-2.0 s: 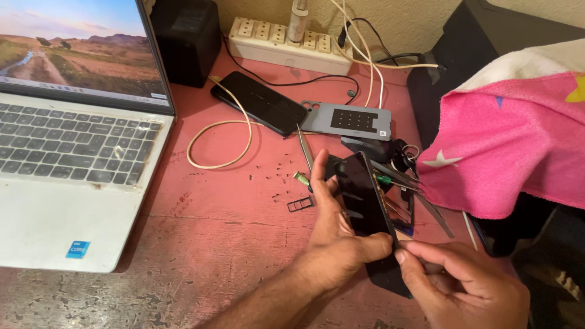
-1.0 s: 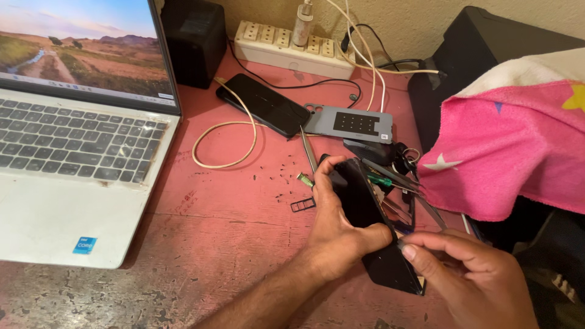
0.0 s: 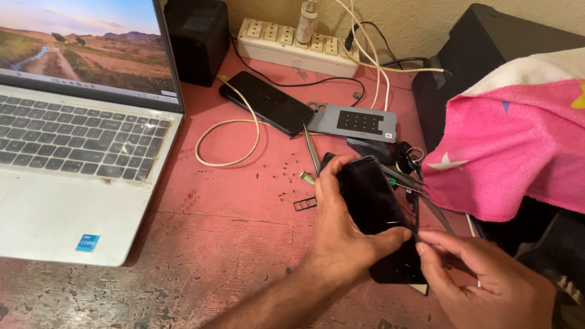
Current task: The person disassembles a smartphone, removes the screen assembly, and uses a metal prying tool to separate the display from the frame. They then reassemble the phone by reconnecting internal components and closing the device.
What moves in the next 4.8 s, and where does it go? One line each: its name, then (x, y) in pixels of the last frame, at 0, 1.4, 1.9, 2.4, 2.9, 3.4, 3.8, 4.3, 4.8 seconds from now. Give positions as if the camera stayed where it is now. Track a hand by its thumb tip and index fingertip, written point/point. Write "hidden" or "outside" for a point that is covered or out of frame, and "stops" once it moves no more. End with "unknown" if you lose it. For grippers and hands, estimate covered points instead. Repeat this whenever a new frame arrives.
black smartphone with cracked screen: (382, 219) (367, 226) (370, 225) (367, 229) (368, 227) (365, 228) (368, 230) (371, 232) (374, 229)
flat metal prying tool: hidden (423, 239) (421, 234) (417, 232) (422, 232) (416, 226) (417, 225) (396, 215) (392, 221)
left hand: (402, 233)/(348, 159) (380, 220)/(339, 174) (380, 217)/(339, 172) (381, 219)/(338, 174) (380, 220)/(338, 175) (377, 222)/(336, 177) (377, 222)/(334, 174) (375, 217)/(335, 176) (377, 225)/(340, 167)
right hand: (423, 249)/(427, 234) (404, 229)/(411, 216) (412, 231)/(419, 217) (402, 223)/(408, 211) (400, 221)/(405, 209) (396, 215)/(400, 204) (397, 214)/(397, 203) (408, 218)/(399, 210) (403, 229)/(397, 217)

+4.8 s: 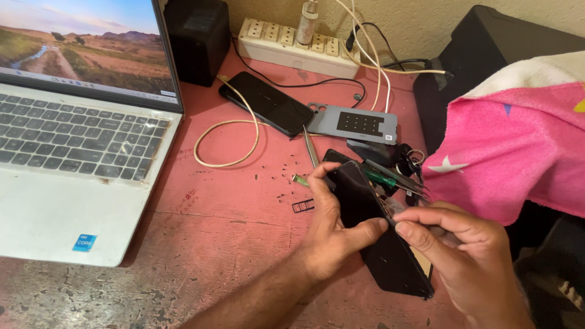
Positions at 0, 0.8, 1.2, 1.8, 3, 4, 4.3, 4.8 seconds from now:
black smartphone with cracked screen: (377, 230) (373, 225) (369, 224) (360, 215) (371, 215) (362, 219) stops
flat metal prying tool: (395, 222) (397, 217) (390, 216) hidden (419, 227) (414, 228) (412, 228) (410, 233)
left hand: (380, 226)/(343, 167) (376, 218)/(343, 164) (377, 218)/(338, 168) (369, 211)/(329, 182) (377, 219)/(333, 156) (368, 218)/(331, 169) (363, 220)/(328, 171) (364, 217)/(330, 175)
right hand: (406, 230)/(400, 218) (405, 223)/(399, 206) (396, 225)/(393, 212) (389, 214)/(396, 201) (399, 218)/(399, 207) (387, 224)/(383, 212) stops

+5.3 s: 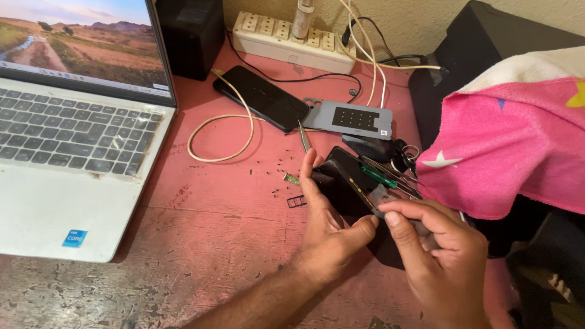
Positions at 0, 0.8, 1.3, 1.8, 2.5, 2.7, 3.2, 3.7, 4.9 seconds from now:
black smartphone with cracked screen: (362, 213) (362, 213) (360, 218) (356, 217) (358, 216) (360, 217) (321, 173) (270, 140) (267, 137)
flat metal prying tool: (413, 225) (409, 226) (407, 229) (431, 226) (462, 222) (470, 221) hidden hidden hidden
beige phone battery: hidden hidden hidden hidden (411, 255) (411, 255) (411, 255) (411, 255) (427, 250)
light green screwdriver: (292, 179) (292, 179) (292, 179) (292, 179) (292, 179) (292, 179) (292, 179) (292, 179) (305, 203)
small clear plastic bag: (379, 196) (379, 196) (379, 196) (379, 196) (379, 196) (379, 196) (379, 196) (379, 196) (401, 199)
left hand: (371, 221)/(311, 148) (369, 224)/(316, 155) (371, 229)/(313, 159) (369, 223)/(318, 155) (360, 218)/(313, 155) (359, 220)/(313, 156) (314, 167)/(268, 121) (258, 136)/(206, 104) (255, 135)/(205, 103)
right hand: (391, 216)/(387, 205) (388, 218)/(380, 205) (385, 221)/(378, 208) (387, 229)/(379, 211) (411, 208)/(410, 192) (448, 215)/(448, 200) (446, 274)/(447, 260) (377, 212)/(381, 196) (355, 249)/(353, 208)

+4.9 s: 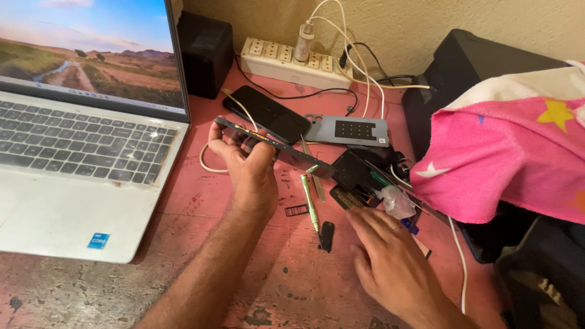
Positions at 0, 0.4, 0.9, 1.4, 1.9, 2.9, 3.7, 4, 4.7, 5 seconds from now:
black smartphone with cracked screen: (276, 148) (289, 150) (291, 156) (293, 157) (294, 158) (296, 164) (309, 177) (312, 180) (314, 173) (314, 173)
black Super X plastic sheet: (349, 199) (350, 245) (352, 291) (360, 304) (366, 292) (433, 298) (469, 281) (444, 152) (374, 183) (375, 165)
black phone frame: (370, 186) (369, 213) (370, 229) (366, 246) (368, 243) (338, 228) stops
beige phone battery: (419, 245) (406, 264) (409, 274) (409, 283) (411, 281) (406, 258) (406, 258) hidden hidden hidden
dark green screwdriver: (380, 179) (373, 193) (368, 210) (363, 223) (363, 222) (359, 209) (359, 209) hidden hidden hidden
small clear plastic bag: (396, 201) (396, 212) (394, 229) (391, 240) (391, 237) (393, 217) (393, 217) hidden hidden hidden
small black plastic cover plate: (327, 237) (329, 256) hidden hidden hidden (326, 277) stops
left hand: (266, 146)/(222, 118) (278, 148)/(236, 119) (281, 152)/(242, 121) (283, 154)/(243, 121) (284, 156)/(243, 123) (286, 160)/(251, 126) (303, 168)/(267, 126) (317, 174)/(282, 133) stops
right hand: (357, 249)/(354, 211) (360, 308)/(355, 267) outside/(373, 306) outside/(369, 313) (435, 308)/(431, 291) (484, 269)/(484, 255) (352, 252)/(350, 241) (359, 195)/(360, 194) (348, 183)/(353, 178) (342, 181)/(349, 173)

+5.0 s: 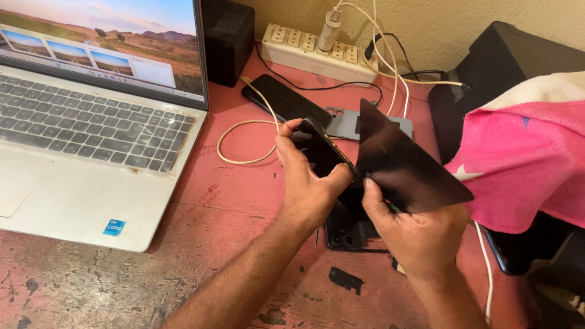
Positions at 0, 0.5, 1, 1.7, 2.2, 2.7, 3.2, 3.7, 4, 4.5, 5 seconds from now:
black smartphone with cracked screen: (336, 169) (331, 163) (335, 171) (343, 180) (345, 181) (345, 182) (346, 182) (346, 181) (354, 187) (332, 171) (305, 152)
black Super X plastic sheet: (407, 164) (330, 248) (351, 252) (374, 260) (374, 255) (371, 257) (368, 258) (357, 257) (475, 183) (428, 247) (384, 258)
left hand: (342, 171)/(305, 126) (347, 146)/(307, 129) (351, 151)/(309, 139) (359, 155)/(317, 140) (362, 157)/(320, 140) (361, 156)/(320, 141) (362, 161)/(320, 143) (362, 161)/(319, 144) (359, 160)/(315, 144) (312, 141)/(287, 130) (275, 126)/(254, 114)
right hand: (369, 179)/(378, 171) (370, 191)/(370, 178) (369, 189)/(379, 184) (383, 192)/(389, 190) (382, 191)/(387, 191) (382, 191)/(387, 191) (384, 192)/(388, 192) (384, 195)/(387, 194) (406, 178)/(412, 174) (430, 290)/(448, 263) (417, 251)/(444, 235)

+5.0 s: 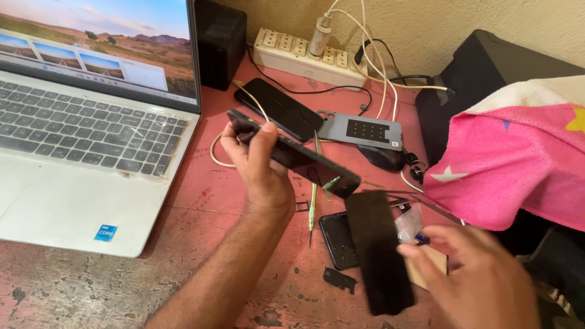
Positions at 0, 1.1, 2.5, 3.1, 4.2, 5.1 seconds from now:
black smartphone with cracked screen: (295, 155) (313, 180) (323, 177) (311, 171) (316, 172) (321, 180)
silver metal tweezers: (318, 147) (333, 133) (385, 269) (443, 218) (426, 235) (402, 207)
left hand: (266, 130)/(246, 118) (316, 139)/(289, 127) (308, 150)/(337, 142) (260, 129)/(323, 113) (274, 129)/(341, 139) (278, 135)/(346, 158)
right hand: (404, 250)/(429, 233) (341, 143)/(344, 144) (364, 224)/(347, 220) (407, 210)/(400, 194) (372, 225)/(389, 218) (384, 219)/(378, 221)

